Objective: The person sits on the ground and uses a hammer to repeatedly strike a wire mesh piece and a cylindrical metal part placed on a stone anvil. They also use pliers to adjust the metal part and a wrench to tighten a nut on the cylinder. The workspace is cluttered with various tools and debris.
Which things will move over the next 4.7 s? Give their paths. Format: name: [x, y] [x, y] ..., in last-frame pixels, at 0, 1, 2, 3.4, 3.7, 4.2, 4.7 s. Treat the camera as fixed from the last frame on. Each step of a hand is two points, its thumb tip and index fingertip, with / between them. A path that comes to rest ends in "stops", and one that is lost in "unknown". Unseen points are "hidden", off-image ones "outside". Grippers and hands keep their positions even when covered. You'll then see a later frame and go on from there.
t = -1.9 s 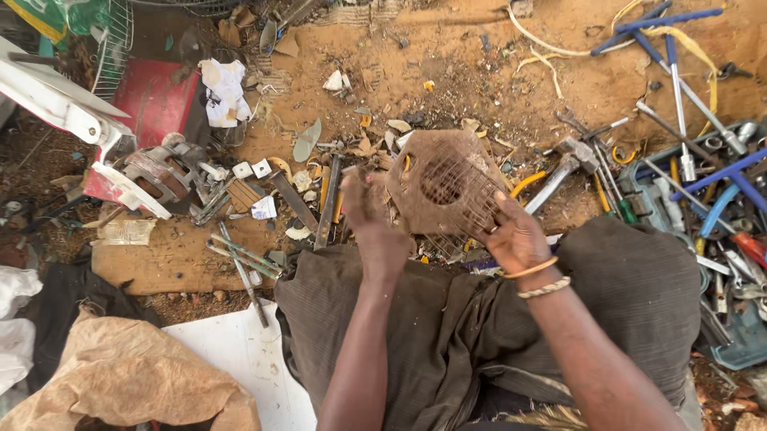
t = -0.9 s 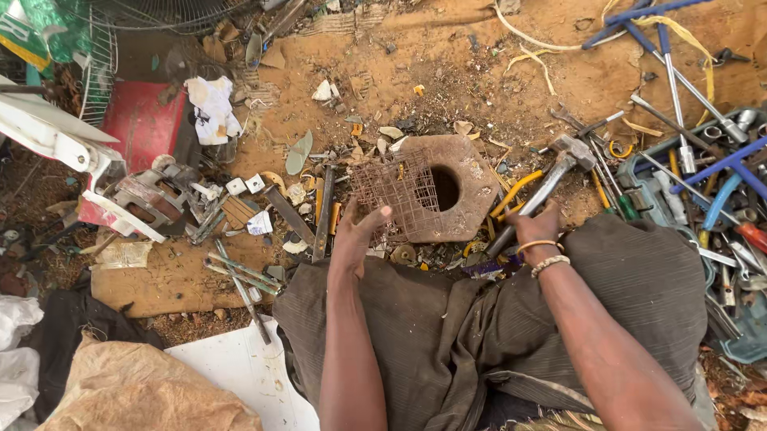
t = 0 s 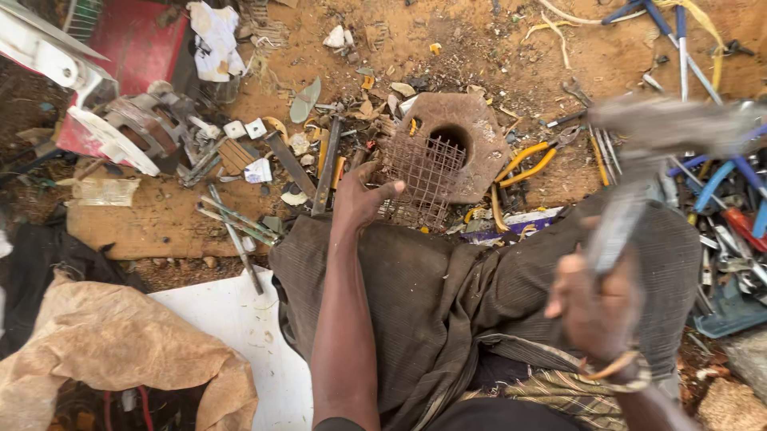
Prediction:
rusty wire mesh: [419, 180] [416, 159] [427, 181] [434, 160] [418, 145] [402, 166] [431, 177]
steel-handled hammer: [629, 198] [565, 188] [498, 205] [507, 216] [510, 213] [510, 216] [607, 190]
left hand: [402, 190]/[373, 164] [397, 168]/[381, 166] [410, 190]/[391, 161] [401, 161]/[398, 132] [398, 162]/[350, 155] [376, 167]/[352, 157] [412, 177]/[387, 167]
right hand: [573, 259]/[584, 229] [545, 250]/[550, 250] [509, 256]/[512, 247] [521, 249]/[504, 252] [522, 243]/[498, 240] [517, 238]/[494, 235] [585, 264]/[577, 237]

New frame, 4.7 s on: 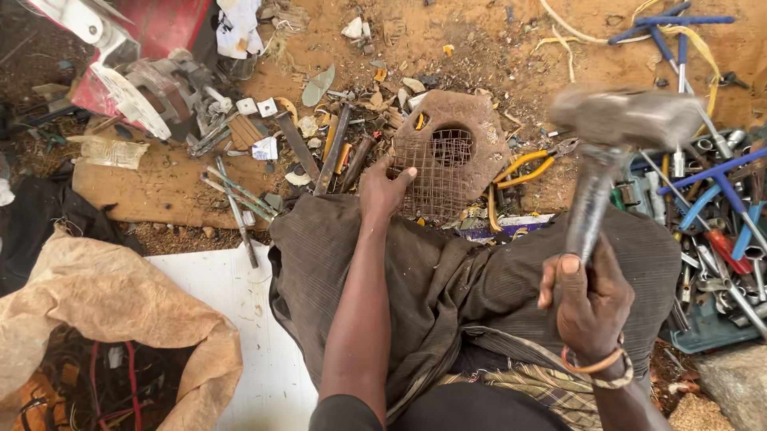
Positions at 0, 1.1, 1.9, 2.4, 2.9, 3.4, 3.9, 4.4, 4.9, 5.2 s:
rusty wire mesh: [431, 174] [422, 152] [425, 150] [403, 132] [409, 134] [402, 133] [420, 168] [274, 366] outside outside
steel-handled hammer: [596, 192] [529, 213] [529, 235] [584, 147] [547, 134] [498, 188] [552, 199] [558, 185] [563, 172] [566, 163]
left hand: [414, 171]/[390, 160] [391, 148]/[377, 145] [387, 168]/[383, 148] [383, 163]/[367, 140] [379, 165]/[373, 146] [387, 161]/[376, 149] [407, 173]/[407, 163] [246, 403]/[251, 386] outside outside
right hand: [570, 262]/[564, 237] [532, 273]/[532, 247] [535, 287]/[530, 268] [563, 239]/[558, 211] [533, 213]/[542, 179] [503, 241]/[512, 215] [550, 223]/[544, 226] unknown

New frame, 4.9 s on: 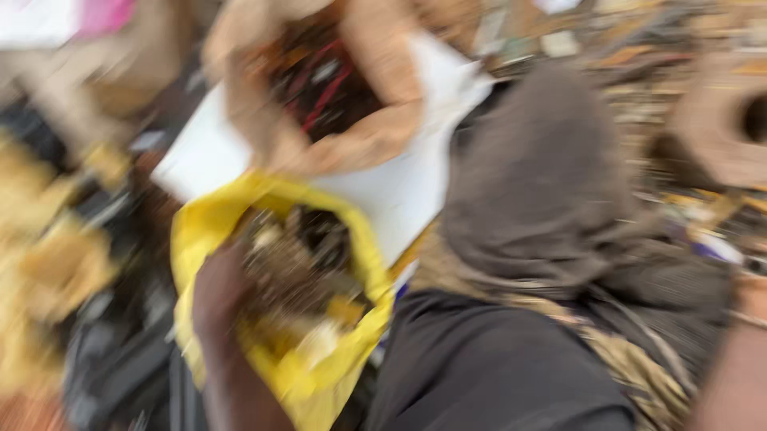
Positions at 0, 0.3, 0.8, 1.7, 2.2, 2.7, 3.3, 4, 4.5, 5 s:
steel grinder cup with maroon base: hidden hidden hidden hidden hidden hidden hidden hidden outside [663, 100]
round motor stator with copper coils: hidden hidden hidden hidden hidden hidden outside [654, 0] stops
left hand: [257, 277]/[246, 248] [283, 242]/[271, 212] [466, 181]/[464, 159] outside outside unknown

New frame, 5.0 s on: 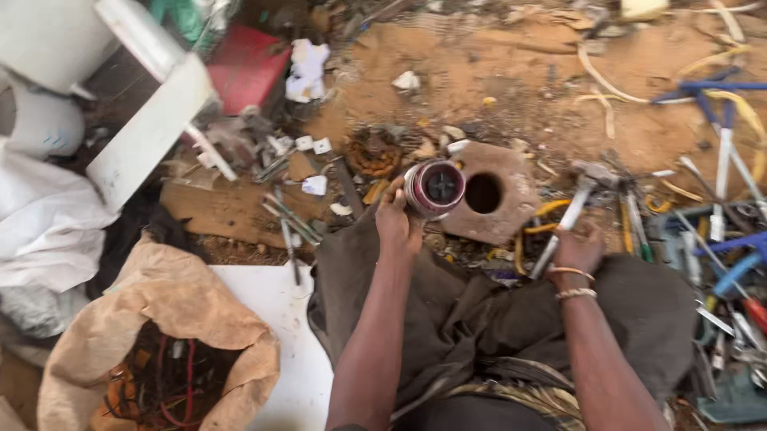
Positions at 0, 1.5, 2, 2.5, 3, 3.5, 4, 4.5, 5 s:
steel-handled hammer: [575, 210] [609, 210] stops
yellow-handled pliers: [549, 215] [549, 215] [553, 209] [597, 190] outside [579, 272] [498, 274] [489, 268] [485, 255]
steel grinder cup with maroon base: [434, 189] [401, 240] [413, 218] [415, 203] [417, 224] [427, 213] [442, 217] [447, 224] [450, 224]
small metal grinder blade: hidden [400, 236] [411, 223] [413, 213] [413, 226] [419, 209] [440, 216] [449, 228] hidden
left hand: [398, 190]/[402, 179] [374, 217]/[395, 212] [383, 216]/[402, 205] [379, 208]/[402, 204] [383, 210]/[404, 198] [393, 186]/[419, 188] [411, 185]/[428, 187] [421, 190]/[435, 195] [421, 191]/[435, 194]
right hand: [559, 222]/[581, 215] [547, 225]/[554, 213] [530, 238]/[537, 228] [583, 186]/[581, 175] outside [559, 279]/[543, 258] [496, 280]/[490, 270] [493, 280]/[487, 257] [488, 275]/[489, 243]

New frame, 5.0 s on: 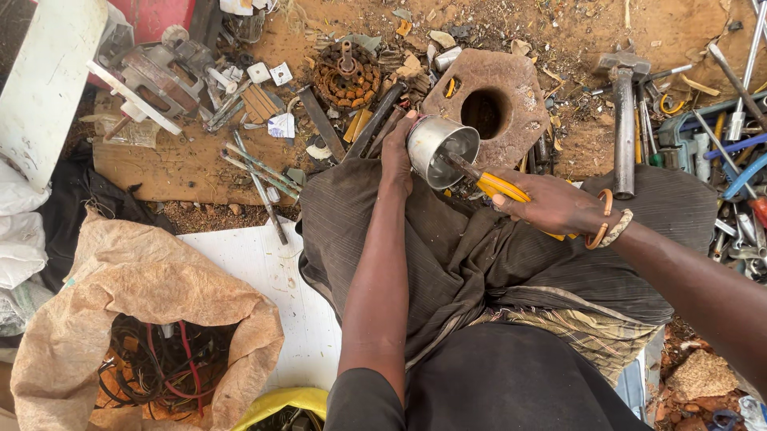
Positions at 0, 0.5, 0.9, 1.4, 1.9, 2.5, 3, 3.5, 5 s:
yellow-handled pliers: [491, 184] [473, 202] [469, 225] [484, 197] [487, 192] [490, 186] [515, 195] [511, 194] [507, 226]
steel grinder cup with maroon base: [442, 151] [434, 155] [425, 157] [454, 151] [467, 142] [474, 123] [509, 114] [475, 132] [512, 116]
small dark round coupler: hidden hidden hidden hidden hidden [438, 82] [447, 81] [458, 79] [458, 79]
left hand: [407, 116]/[423, 118] [409, 119]/[420, 127] [398, 127]/[402, 132] [442, 112]/[445, 120] [462, 97]/[452, 95] [425, 72]/[427, 49] [516, 99]/[466, 49] [473, 102]/[440, 106] [485, 112]/[493, 137]
right hand: [493, 205]/[489, 168] [465, 217]/[475, 209] [472, 218]/[438, 230] [479, 211]/[498, 181] [484, 204]/[482, 210] [484, 198]/[475, 188] [512, 209]/[511, 171] [511, 209]/[502, 183] [513, 249]/[495, 253]

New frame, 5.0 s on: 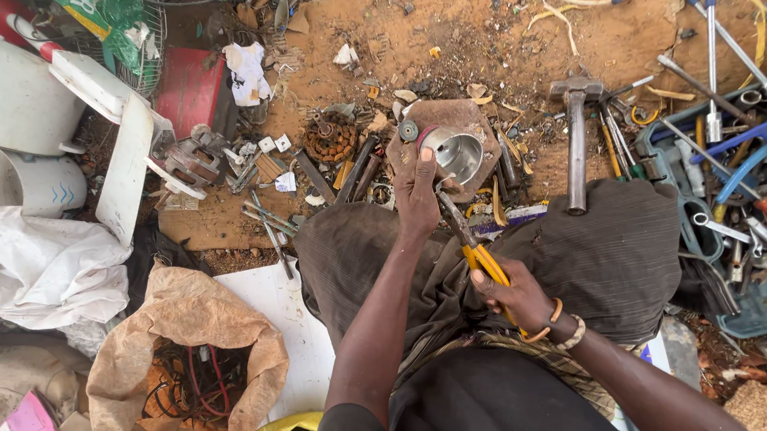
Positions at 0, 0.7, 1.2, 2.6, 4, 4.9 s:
yellow-handled pliers: [475, 251] [491, 236] [486, 255] [511, 290] [475, 271] [475, 271]
small metal grinder blade: [441, 183] [430, 192] [437, 194] [464, 244] [442, 209] [466, 202]
left hand: [426, 155]/[445, 174] [392, 169]/[433, 179] [407, 169]/[447, 192] [462, 210]/[481, 223] [431, 212]/[437, 214] [449, 198]/[457, 201]
right hand: [476, 273]/[470, 278] [493, 253]/[493, 210] [497, 273]/[488, 259] [510, 300]/[495, 323] [444, 226]/[447, 214] [481, 200]/[484, 208]

